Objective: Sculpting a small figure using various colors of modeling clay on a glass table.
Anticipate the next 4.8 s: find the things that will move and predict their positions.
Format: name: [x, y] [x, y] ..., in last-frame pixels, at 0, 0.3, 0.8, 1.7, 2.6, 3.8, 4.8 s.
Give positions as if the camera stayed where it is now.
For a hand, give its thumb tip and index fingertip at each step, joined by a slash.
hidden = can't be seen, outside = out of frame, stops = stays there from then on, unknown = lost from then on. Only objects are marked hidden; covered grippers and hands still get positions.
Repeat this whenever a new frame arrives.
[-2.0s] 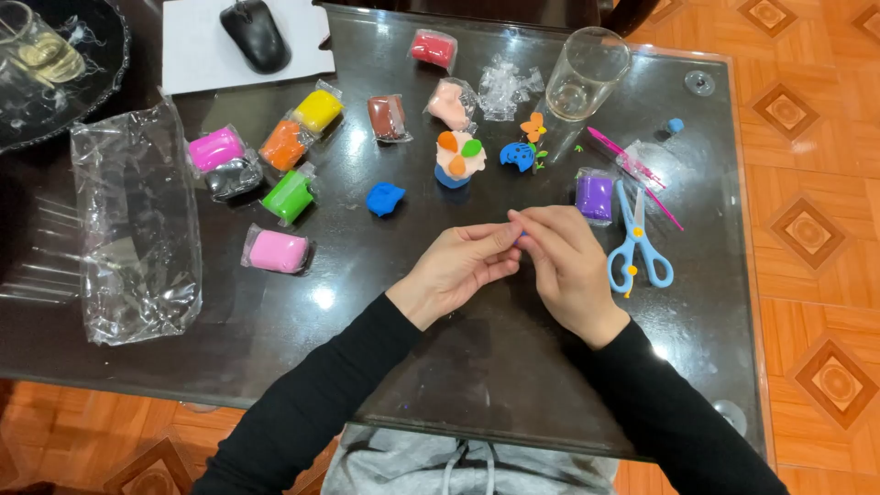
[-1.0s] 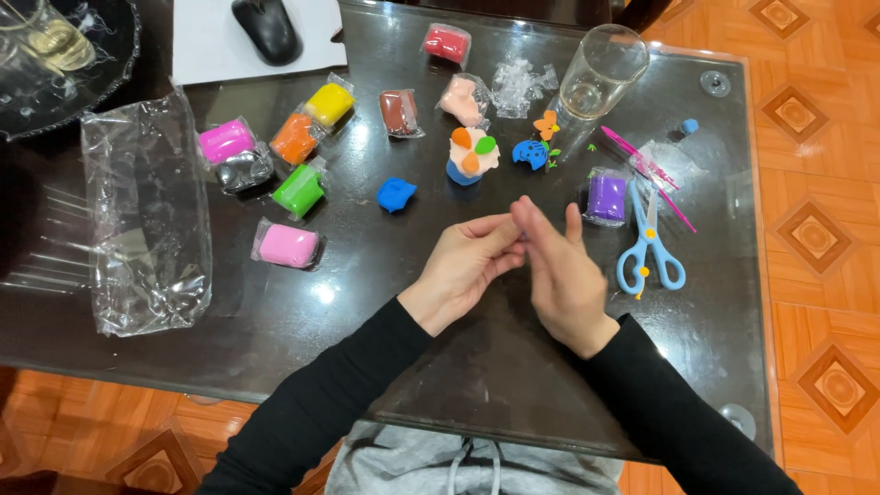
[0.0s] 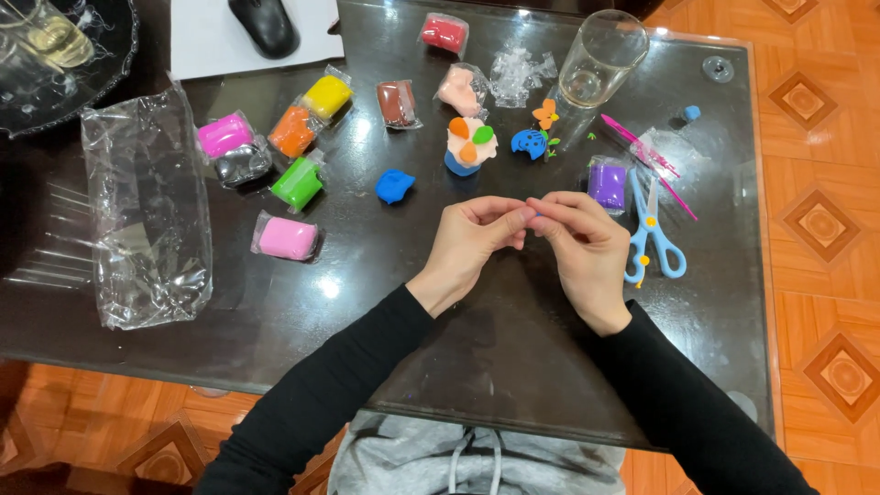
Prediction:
left hand: [530, 212]/[529, 204] [531, 210]/[530, 199] [524, 212]/[525, 203] [525, 208]/[527, 200] [525, 216]/[510, 187] [527, 202]/[534, 196] [485, 170]/[574, 191]
right hand: [533, 214]/[535, 199] [533, 213]/[536, 197] [523, 216]/[540, 196] [530, 216]/[535, 202] [531, 216]/[528, 207] [525, 217]/[540, 190] [486, 261]/[479, 237]

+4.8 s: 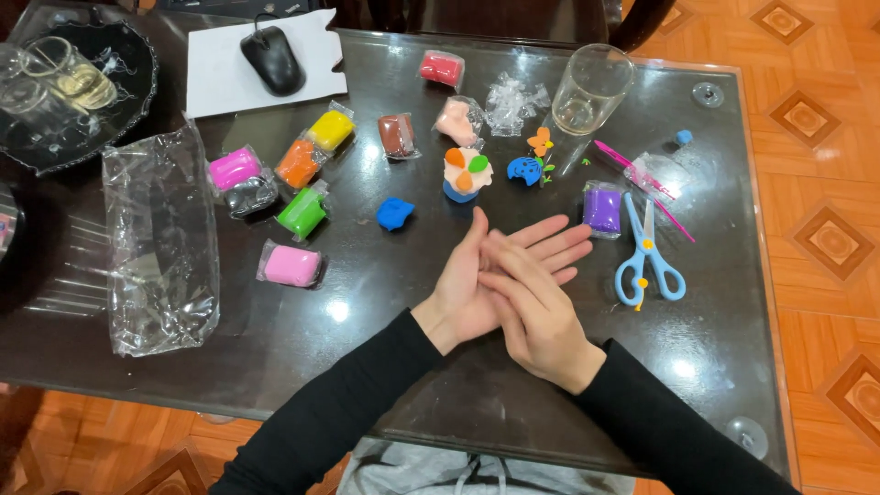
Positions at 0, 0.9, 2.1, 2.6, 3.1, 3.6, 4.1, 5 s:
small blue clay piece: hidden hidden hidden hidden [499, 272] [534, 241] [531, 237] [510, 239]
left hand: [479, 201]/[567, 219] [549, 243]/[603, 187] [471, 343]/[475, 238] [467, 302]/[487, 199] [481, 208]/[546, 216] [527, 236]/[533, 226] [527, 235]/[535, 225] [507, 247]/[514, 204]
right hand: [482, 289]/[475, 266] [491, 316]/[498, 214] [503, 302]/[513, 198] [497, 305]/[504, 195] [496, 280]/[502, 263] [528, 245]/[532, 229] [539, 238]/[542, 235] [508, 247]/[511, 227]

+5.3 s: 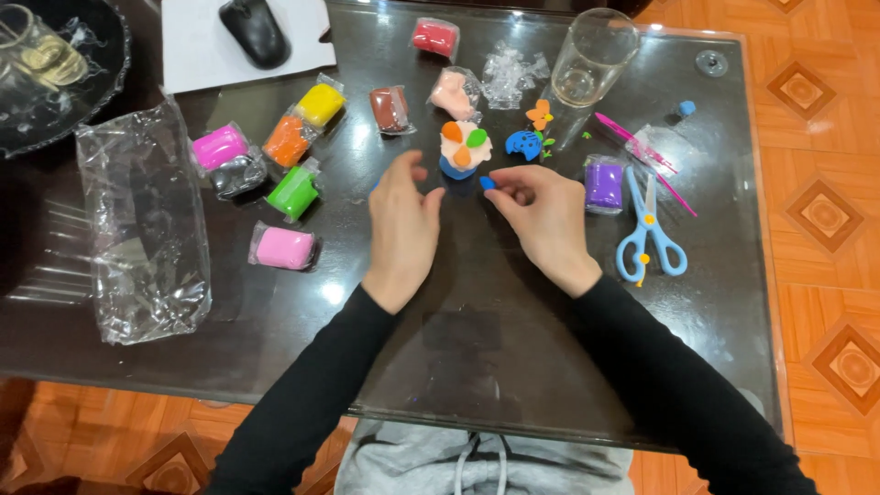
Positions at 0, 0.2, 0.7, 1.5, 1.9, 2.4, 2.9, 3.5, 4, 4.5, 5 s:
small blue clay piece: [487, 183] [476, 185] stops
blue clay lump: [389, 193] [389, 193] [389, 193] [395, 191] [481, 222] [495, 234] [498, 249] [499, 255] [402, 193] [390, 200] [390, 200]
small blue clay piece: hidden hidden hidden hidden hidden hidden hidden [526, 242] [519, 207] [538, 199] hidden
left hand: [434, 191]/[416, 158] [445, 183]/[417, 136] [447, 176]/[424, 137] [396, 211]/[377, 187] [486, 247]/[481, 219] [501, 243]/[493, 224] [506, 244]/[502, 237] [511, 249]/[508, 239] [404, 198]/[402, 184] [539, 213]/[540, 184] [558, 198]/[557, 208]
right hand: [493, 193]/[493, 176] [481, 194]/[484, 179] [472, 190]/[480, 179] [491, 202]/[498, 188] [497, 230]/[498, 206] [512, 231]/[507, 208] [510, 248]/[506, 230] [509, 252]/[513, 236] [526, 217]/[519, 191] [547, 200]/[547, 188] [565, 194]/[560, 191]

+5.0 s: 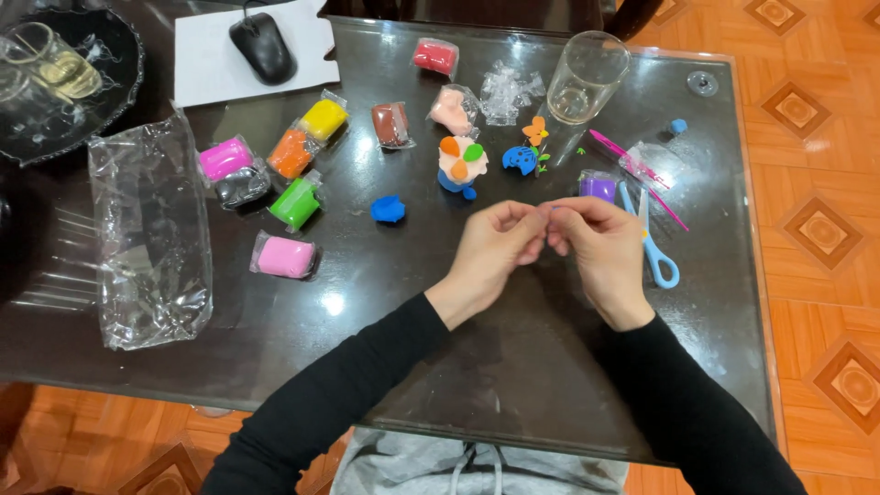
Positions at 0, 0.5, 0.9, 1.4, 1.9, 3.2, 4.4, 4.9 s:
small blue clay piece: hidden hidden hidden [536, 266] hidden [538, 263] [520, 225] [477, 184]
left hand: [548, 210]/[547, 219] [497, 166]/[565, 149] [534, 276]/[555, 185] [521, 186]/[581, 178] [520, 180]/[590, 175] [561, 229]/[579, 212] [515, 223]/[517, 212] [433, 195]/[421, 179]
right hand: [555, 206]/[551, 203] [502, 285]/[505, 214] [524, 296]/[547, 188] [517, 283]/[544, 188] [495, 335]/[511, 224] [533, 211]/[536, 186] [518, 230]/[524, 218] [485, 187]/[485, 179]

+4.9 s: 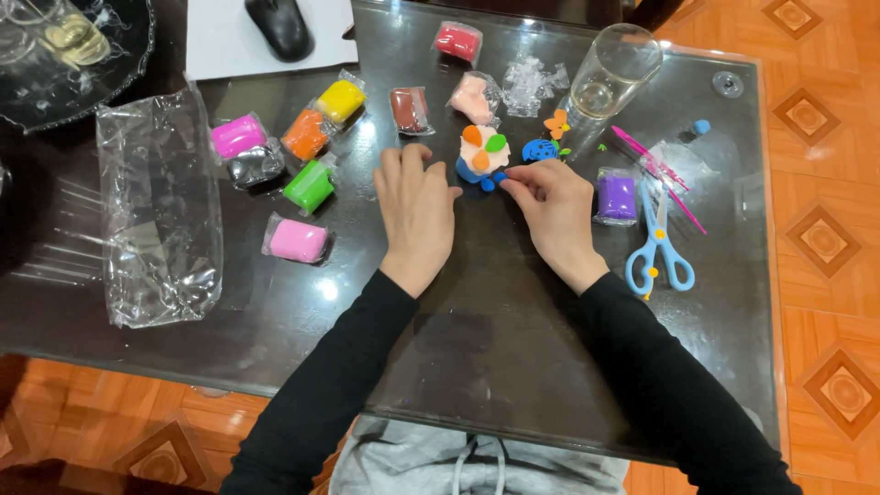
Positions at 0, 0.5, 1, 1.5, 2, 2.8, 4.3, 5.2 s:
blue clay lump: hidden hidden hidden hidden [461, 212] [548, 249] [463, 229] hidden
left hand: [454, 185]/[443, 168] [463, 177]/[452, 173] [458, 181]/[449, 175] [443, 180]/[438, 168] [485, 221]/[464, 201] [545, 252]/[542, 241] [456, 231]/[474, 227] [448, 201]/[471, 193]
right hand: [507, 180]/[509, 172] [501, 178]/[504, 173] [509, 178]/[508, 170] [515, 177]/[516, 163] [522, 235]/[521, 209] [541, 260]/[546, 240] [511, 183]/[509, 177] [513, 182]/[506, 183]

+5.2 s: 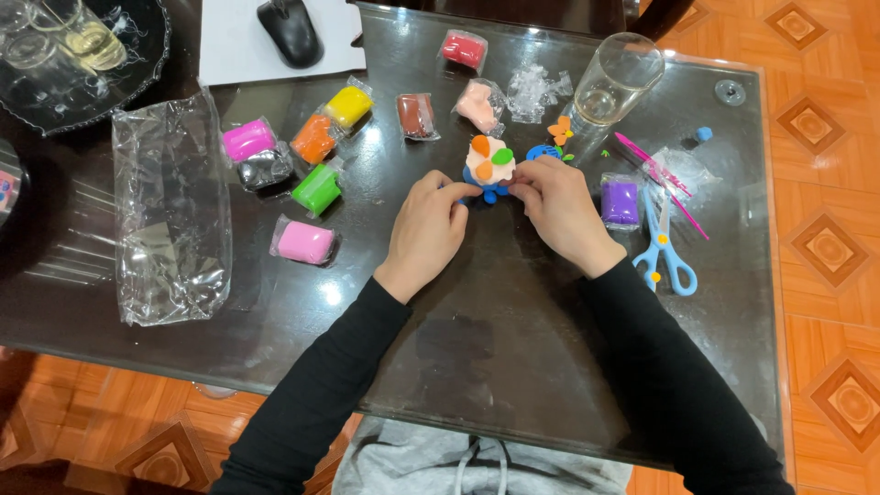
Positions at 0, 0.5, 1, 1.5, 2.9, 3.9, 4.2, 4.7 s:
small blue clay piece: [490, 198] [490, 198] [490, 199] [491, 199] [490, 201] [487, 223] [510, 238] hidden
blue clay lump: hidden hidden hidden hidden [434, 167] [441, 173] [480, 223] [509, 240]
small blue clay piece: [502, 190] [505, 196] [506, 195] [508, 192] [509, 202] [510, 219] [526, 239] hidden
left hand: [452, 204]/[476, 196] [455, 207]/[478, 202] [457, 207]/[479, 203] [456, 206]/[478, 204] [478, 187]/[463, 169] [479, 190]/[459, 167] [479, 228]/[490, 208] [530, 251]/[533, 231]
right hand: [517, 186]/[510, 187] [518, 188]/[514, 192] [508, 202]/[511, 185] [509, 199]/[513, 189] [493, 206]/[499, 196] [496, 232]/[496, 222] [520, 249]/[516, 237] [533, 252]/[520, 241]

